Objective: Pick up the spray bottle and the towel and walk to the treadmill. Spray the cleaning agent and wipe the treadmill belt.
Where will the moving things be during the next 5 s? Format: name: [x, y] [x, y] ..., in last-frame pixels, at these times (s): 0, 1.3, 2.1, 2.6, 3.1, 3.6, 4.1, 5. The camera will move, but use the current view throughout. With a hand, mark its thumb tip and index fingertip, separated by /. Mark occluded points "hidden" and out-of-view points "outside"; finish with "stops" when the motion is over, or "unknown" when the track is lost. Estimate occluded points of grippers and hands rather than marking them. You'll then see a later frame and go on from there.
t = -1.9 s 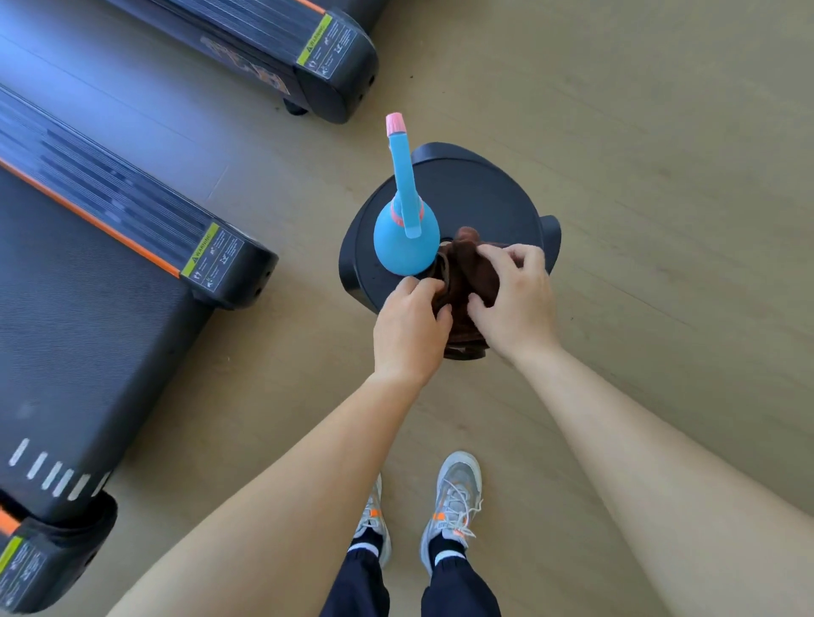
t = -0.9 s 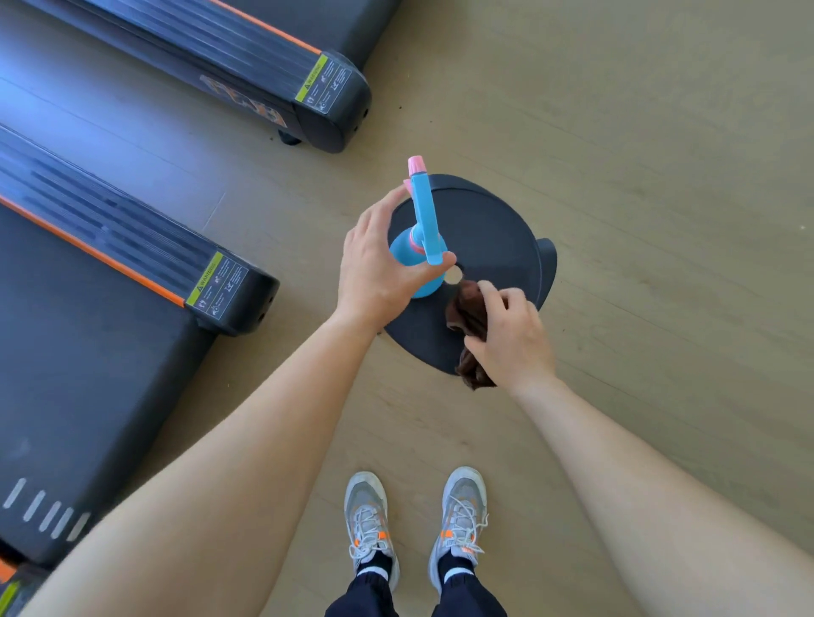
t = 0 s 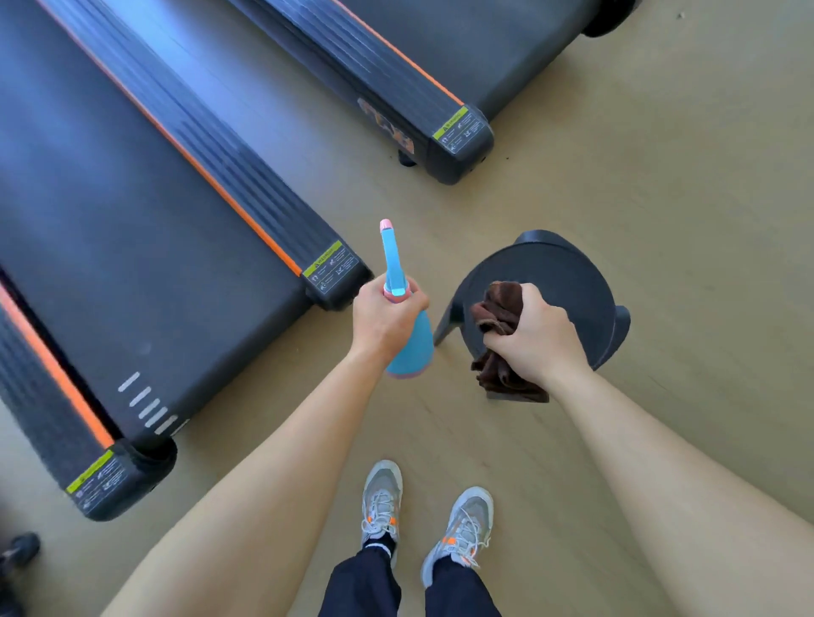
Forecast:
blue spray bottle with pink nozzle: [407, 328] outside outside outside outside outside outside outside
brown towel: [501, 343] outside outside outside outside outside outside outside
left hand: [421, 299]/[417, 306] outside outside outside outside outside outside outside
right hand: [485, 329]/[507, 297] outside outside outside outside outside outside outside

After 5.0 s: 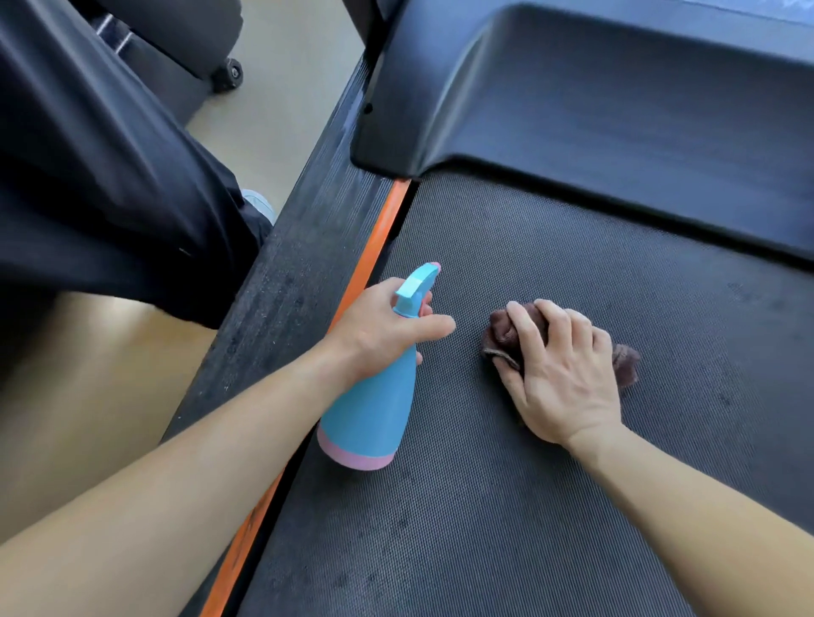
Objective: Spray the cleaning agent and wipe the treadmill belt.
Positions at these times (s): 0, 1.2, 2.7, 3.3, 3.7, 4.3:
blue spray bottle with pink nozzle: [379, 388] [347, 356] [319, 376] [325, 386] [345, 376] [317, 392]
brown towel: [541, 346] [480, 241] [442, 234] [459, 308] [477, 329] [436, 293]
left hand: [456, 324]/[435, 297] [379, 289]/[388, 250] [355, 301]/[354, 241] [364, 313]/[369, 282] [390, 297]/[390, 272] [356, 317]/[364, 274]
right hand: [497, 357]/[518, 307] [452, 244]/[463, 213] [428, 245]/[406, 219] [451, 315]/[433, 280] [461, 337]/[454, 295] [425, 300]/[410, 271]

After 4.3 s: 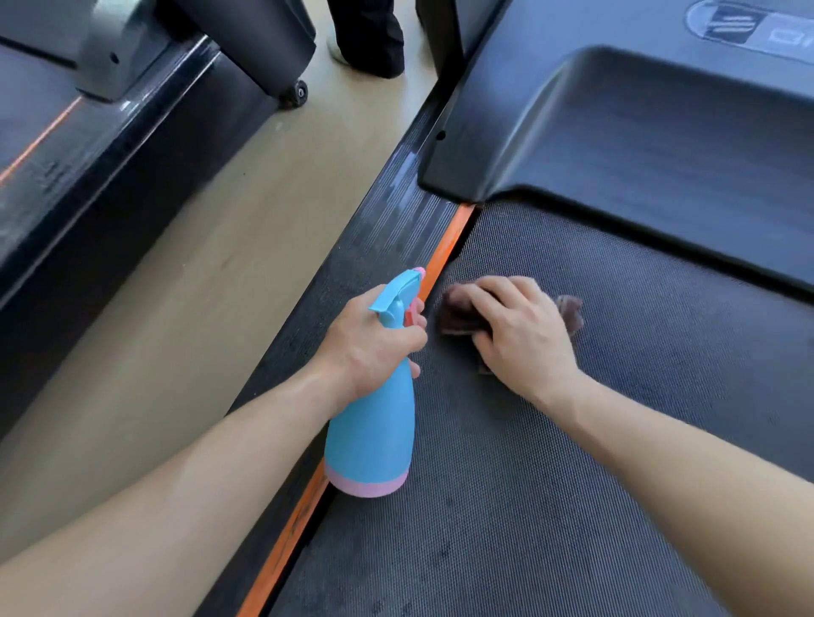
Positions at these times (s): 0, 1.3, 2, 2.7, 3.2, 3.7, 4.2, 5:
blue spray bottle with pink nozzle: [376, 407] [382, 417] [366, 425] [359, 493] [340, 471] [338, 480] [355, 464] [403, 454]
brown towel: [493, 319] [488, 331] [479, 325] [510, 412] [476, 328] [463, 378] [475, 413] [567, 379]
left hand: [420, 336]/[434, 295] [430, 347]/[435, 306] [406, 352]/[424, 305] [411, 415]/[414, 389] [382, 396]/[396, 352] [383, 402]/[389, 361] [395, 389]/[405, 348] [444, 383]/[464, 345]
right hand: [482, 325]/[468, 294] [472, 338]/[466, 309] [475, 322]/[459, 295] [475, 433]/[485, 379] [448, 336]/[451, 309] [437, 391]/[441, 356] [451, 423]/[447, 383] [547, 376]/[549, 340]

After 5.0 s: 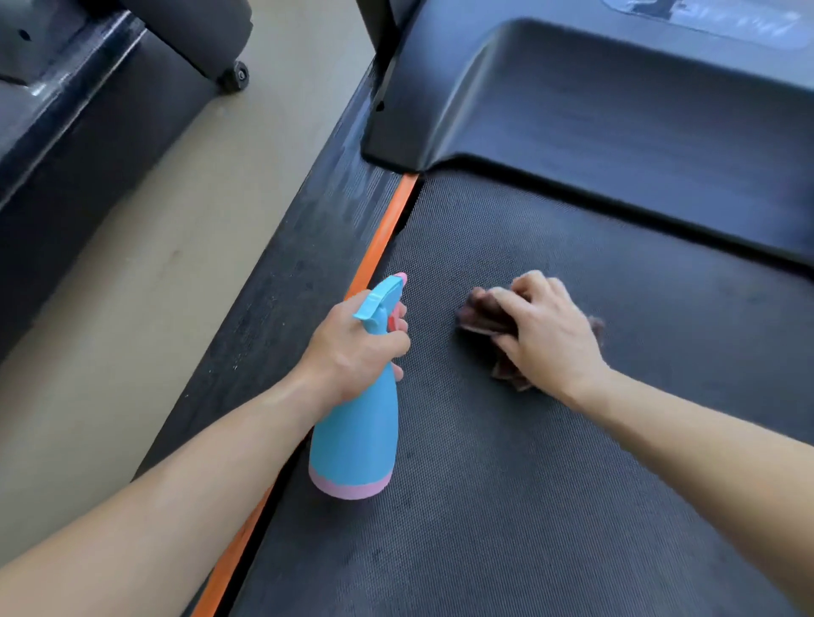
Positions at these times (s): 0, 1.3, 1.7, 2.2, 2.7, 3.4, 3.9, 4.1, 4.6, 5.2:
blue spray bottle with pink nozzle: [360, 410] [455, 372] [432, 374] [433, 371] [432, 337] [400, 340] [395, 336] [403, 338] [398, 343] [459, 370]
brown towel: [511, 331] [590, 292] [573, 319] [577, 303] [543, 327] [518, 227] [521, 233] [545, 314] [532, 337] [580, 337]
left hand: [395, 340]/[412, 303] [516, 315]/[516, 284] [480, 313]/[497, 276] [493, 309]/[491, 282] [498, 288]/[493, 272] [461, 282]/[458, 262] [450, 278]/[453, 254] [462, 282]/[461, 263] [443, 283]/[469, 245] [520, 317]/[534, 283]
right hand: [494, 330]/[494, 297] [564, 274]/[571, 248] [553, 310]/[561, 284] [558, 292]/[563, 265] [524, 329]/[529, 295] [506, 218]/[509, 198] [506, 231]/[502, 205] [531, 319]/[519, 289] [517, 341]/[514, 305] [562, 336]/[563, 298]

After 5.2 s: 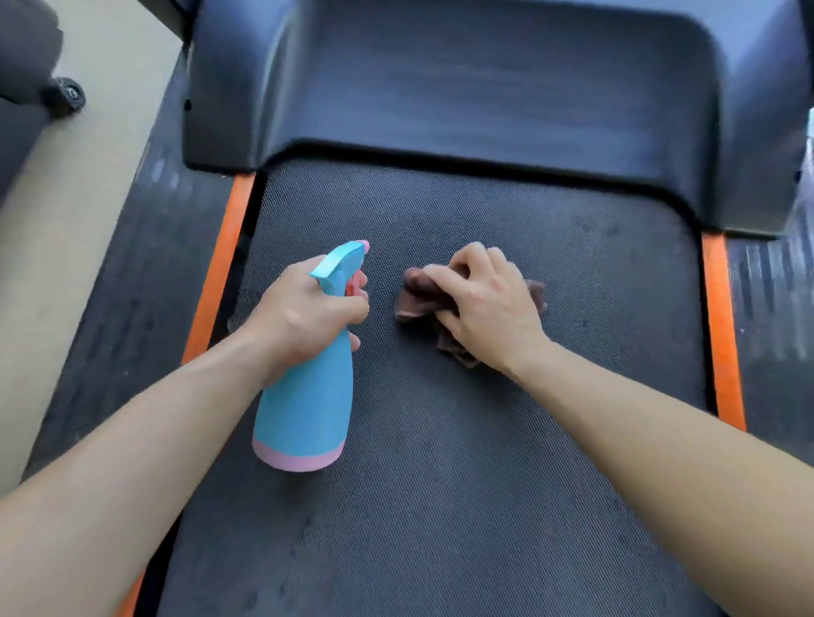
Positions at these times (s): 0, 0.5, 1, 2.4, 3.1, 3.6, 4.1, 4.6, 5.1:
blue spray bottle with pink nozzle: [310, 380] [413, 355] [437, 338] [394, 367] [391, 376] [382, 381] [377, 388] [392, 376] [478, 348]
brown towel: [454, 308] [525, 357] [528, 357] [560, 237] [537, 353] [529, 330] [524, 352] [514, 361] [605, 397]
left hand: [360, 310]/[378, 267] [480, 295]/[472, 276] [517, 291]/[508, 281] [455, 305]/[460, 282] [451, 310]/[453, 298] [442, 313]/[450, 283] [443, 330]/[452, 298] [448, 314]/[468, 285] [570, 313]/[563, 292]
right hand: [437, 311]/[429, 272] [512, 352]/[520, 316] [515, 356]/[521, 319] [545, 222]/[556, 201] [521, 347]/[516, 311] [516, 335]/[508, 298] [507, 356]/[499, 315] [498, 366]/[489, 325] [592, 399]/[595, 356]

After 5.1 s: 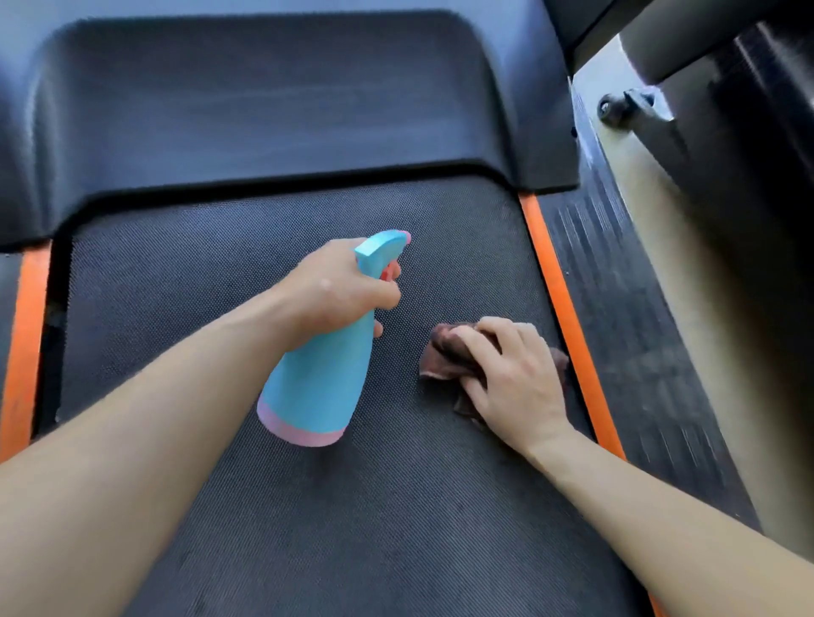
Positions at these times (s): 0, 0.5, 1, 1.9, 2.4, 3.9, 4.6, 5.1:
blue spray bottle with pink nozzle: [326, 360] [361, 348] [324, 401] [305, 387] [307, 392] [309, 379] [289, 368] [267, 379]
brown towel: [474, 366] [473, 361] [490, 367] [471, 260] [485, 316] [475, 239] [434, 237] [430, 224]
left hand: [397, 302]/[399, 282] [425, 291]/[419, 283] [403, 350]/[399, 342] [362, 318]/[378, 289] [367, 326]/[374, 309] [361, 313]/[373, 296] [339, 297]/[351, 271] [328, 307]/[335, 283]
right hand: [463, 372]/[457, 332] [459, 366]/[457, 327] [480, 367]/[484, 326] [463, 242]/[469, 228] [479, 320]/[482, 293] [470, 238]/[483, 220] [431, 241]/[427, 216] [430, 227]/[423, 200]

